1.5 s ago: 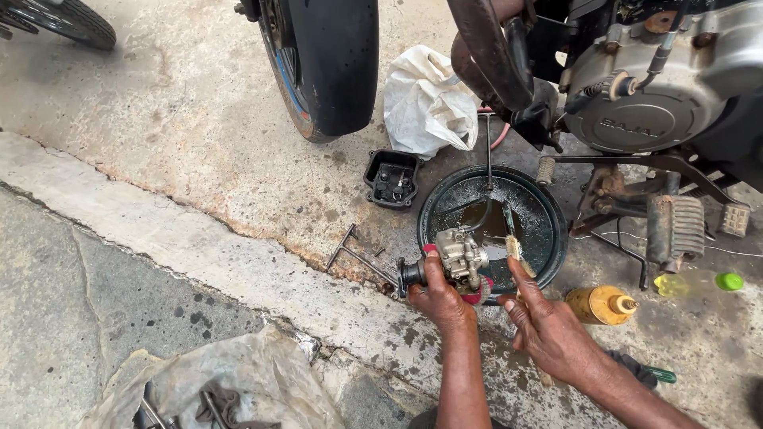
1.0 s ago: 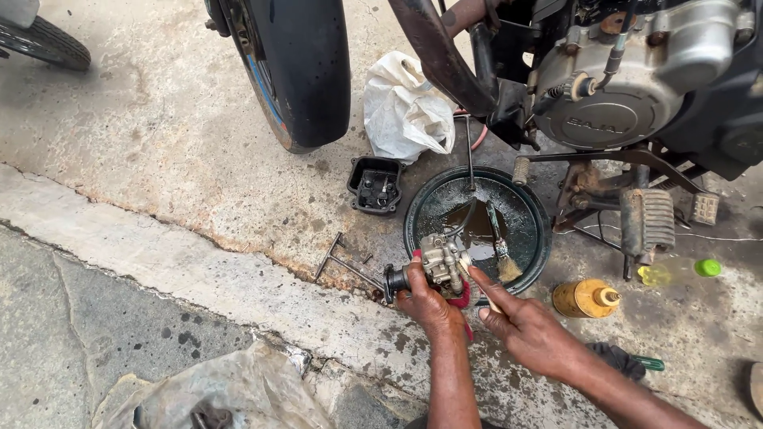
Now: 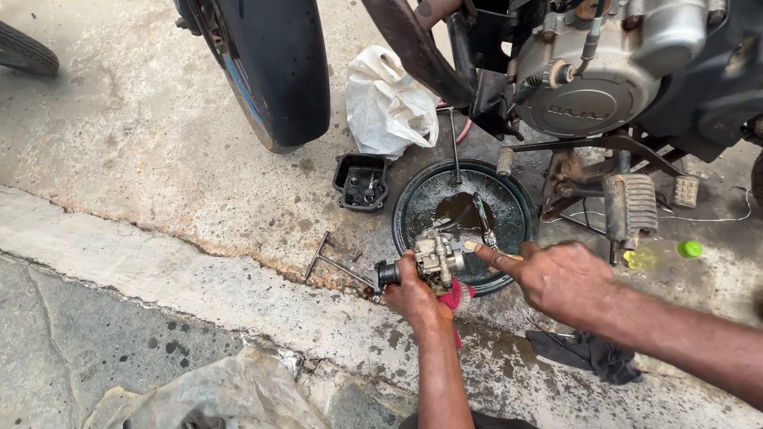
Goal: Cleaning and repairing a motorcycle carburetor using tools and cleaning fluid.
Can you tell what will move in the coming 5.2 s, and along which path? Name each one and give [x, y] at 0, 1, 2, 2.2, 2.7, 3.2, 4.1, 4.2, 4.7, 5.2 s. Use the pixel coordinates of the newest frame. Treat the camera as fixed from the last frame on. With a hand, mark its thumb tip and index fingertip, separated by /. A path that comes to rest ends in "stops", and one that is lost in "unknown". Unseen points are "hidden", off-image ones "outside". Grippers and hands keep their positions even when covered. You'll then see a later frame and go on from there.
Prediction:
metal carburetor with black intake and hose: [434, 259] [407, 263] [426, 257] [429, 257] [431, 263] [426, 261] [425, 269] [422, 262] [422, 263] [415, 263]
yellowish toothbrush: [505, 256] [472, 253] [474, 283] stops
paintbrush with worn green handle: [484, 222] [484, 222] [501, 243] [519, 267] [494, 252] [492, 258] [486, 231] [460, 255] [464, 257] [490, 218]
pink and grey striped cloth: [454, 297] [437, 294] [452, 295] [449, 295] [454, 302] [446, 297] [447, 302] [446, 296] stops
left hand: [413, 259]/[411, 261] [386, 262]/[386, 267] [400, 258]/[394, 270] [407, 258]/[404, 262] [409, 261]/[407, 261] [407, 262]/[401, 267] [402, 266]/[402, 266] [403, 267]/[403, 265] [403, 268]/[404, 266] [391, 268]/[393, 263]
right hand: [531, 268]/[484, 254] [487, 255]/[491, 235] [491, 243]/[486, 229] [486, 264]/[482, 254] [479, 255]/[460, 245] [469, 268]/[461, 253] [459, 242]/[467, 236] [446, 262]/[447, 255] [449, 260]/[454, 259] [488, 244]/[491, 231]

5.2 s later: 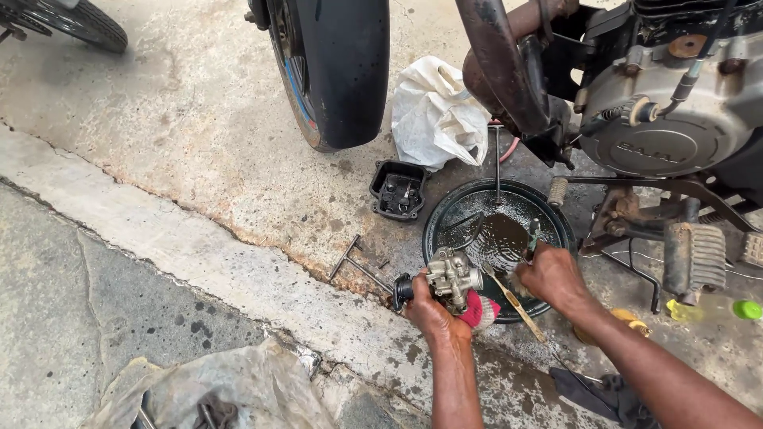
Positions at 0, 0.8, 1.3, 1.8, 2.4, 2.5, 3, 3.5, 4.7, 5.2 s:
metal carburetor with black intake and hose: [449, 276] [459, 290] [456, 277] [450, 268] [430, 279] [406, 279] [453, 323] outside outside outside
paintbrush with worn green handle: [531, 243] [544, 264] [538, 276] [505, 258] [527, 225] [526, 217] [530, 230] stops
pink and grey striped cloth: [478, 311] [480, 328] [479, 315] [472, 306] [457, 309] [443, 305] [510, 352] outside outside outside
left hand: [425, 278]/[427, 273] [437, 288]/[433, 285] [437, 275]/[430, 277] [431, 268]/[431, 266] [406, 277]/[405, 274] [379, 281]/[386, 269] [403, 318]/[431, 285] outside/[633, 404] outside outside/[668, 417]
right hand: [523, 268]/[528, 256] [509, 258]/[511, 254] [508, 261]/[513, 255] [491, 263]/[494, 266] [504, 237]/[511, 229] [508, 238]/[519, 235] [567, 342]/[551, 300] outside outside outside

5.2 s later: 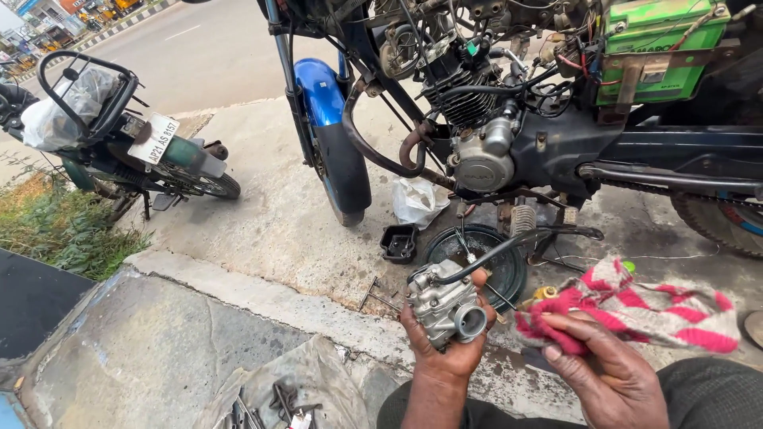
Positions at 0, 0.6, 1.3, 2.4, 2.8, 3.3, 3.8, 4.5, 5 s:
metal carburetor with black intake and hose: [444, 305] [465, 314] [463, 303] [495, 334] [502, 342] [487, 373] [488, 336] [508, 341] [525, 345]
pink and grey striped cloth: [626, 310] [595, 306] [542, 365] [517, 352] [561, 374] [555, 417] [549, 428] [524, 374] [570, 397]
left hand: [406, 299]/[438, 269] [435, 280]/[460, 275] [430, 278]/[442, 267] [464, 324]/[470, 326] [487, 336]/[473, 314] [521, 364]/[488, 341] [513, 332]/[509, 328] [530, 344]/[504, 305] [514, 398]/[507, 304]
right hand: [551, 353]/[546, 320] [531, 374]/[519, 355] [578, 325]/[585, 313] [520, 367]/[521, 346] [568, 375]/[559, 339] [507, 324]/[504, 318] [522, 354]/[506, 331] [498, 360]/[483, 310] [561, 332]/[538, 284]

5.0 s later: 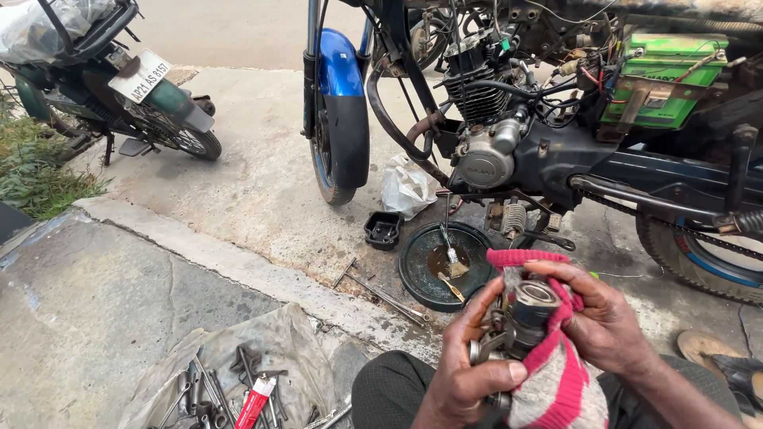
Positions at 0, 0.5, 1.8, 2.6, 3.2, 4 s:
metal carburetor with black intake and hose: [516, 319] [504, 336] [429, 319] [367, 280] [388, 269] [427, 284]
pink and grey striped cloth: [558, 363] [541, 327] [512, 336] [465, 297] stops
left hand: [510, 357]/[503, 282] [514, 364]/[483, 270] [422, 317]/[405, 258] [377, 278]/[360, 272] [398, 270]/[385, 253] [420, 284]/[424, 271]
right hand: [549, 312]/[532, 269] [541, 314]/[517, 289] [538, 310]/[538, 294] [536, 354]/[533, 351] [502, 339]/[501, 335] [456, 280]/[441, 261]

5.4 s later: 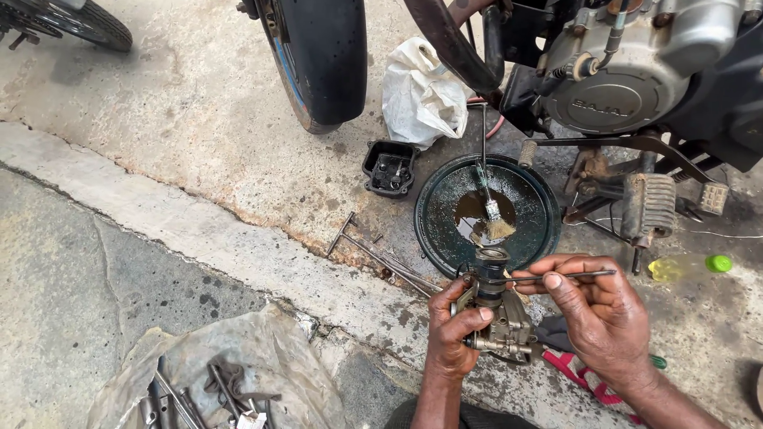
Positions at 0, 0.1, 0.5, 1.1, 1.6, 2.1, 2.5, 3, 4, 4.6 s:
metal carburetor with black intake and hose: [498, 318] [500, 322] [500, 323] [492, 310] [481, 301] [481, 299] [484, 300] [482, 298] [488, 290] [491, 287]
thin metal rod tool: [560, 276] [567, 278] [562, 269] [561, 286] [542, 302] [553, 300] [548, 304] [552, 293] [560, 277] [550, 256]
left hand: [481, 315]/[493, 277] [484, 315]/[493, 278] [480, 317]/[490, 282] [491, 317]/[491, 278] [491, 309]/[472, 272] [489, 310]/[467, 271] [493, 308]/[466, 269] [489, 309]/[462, 268] [486, 301]/[472, 269] [485, 296]/[478, 278]
right hand: [556, 283]/[556, 273] [562, 283]/[564, 272] [542, 279]/[536, 274] [538, 292]/[535, 285] [515, 299]/[517, 292] [531, 295]/[532, 294] [520, 294]/[523, 292] [528, 289]/[527, 289] [541, 275]/[537, 265] [525, 262]/[527, 271]

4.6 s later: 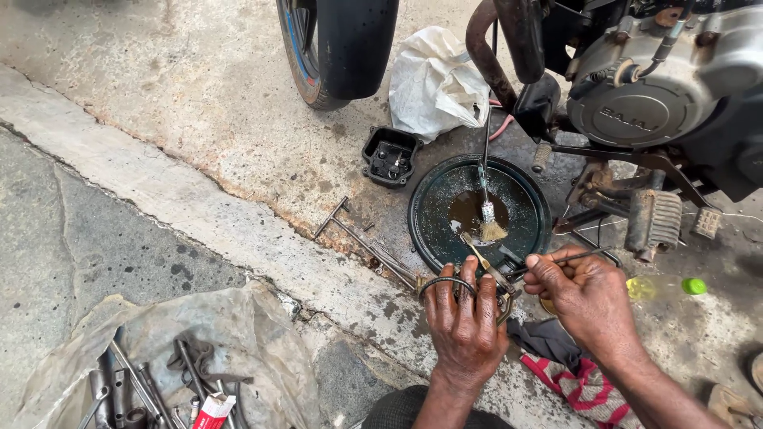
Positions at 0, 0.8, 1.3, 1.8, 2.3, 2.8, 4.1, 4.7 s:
metal carburetor with black intake and hose: [500, 286] [504, 284] [507, 288] [510, 290] [509, 294] [510, 331] [516, 331] [517, 317]
thin metal rod tool: [558, 261] [578, 267] [573, 265] [570, 265] [580, 262] [591, 280] [583, 284] [574, 294]
left hand: [492, 295]/[488, 276] [498, 298]/[491, 277] [503, 299]/[502, 284] [502, 306]/[504, 286] [501, 305]/[501, 280] [486, 316]/[509, 280] [494, 316]/[509, 288] [518, 314]/[519, 282]
right hand: [533, 265]/[533, 273] [551, 264]/[547, 265] [538, 272]/[536, 278] [534, 277]/[536, 284] [547, 278]/[544, 270] [581, 277]/[564, 274] [566, 283]/[552, 281] [543, 294]/[535, 288]

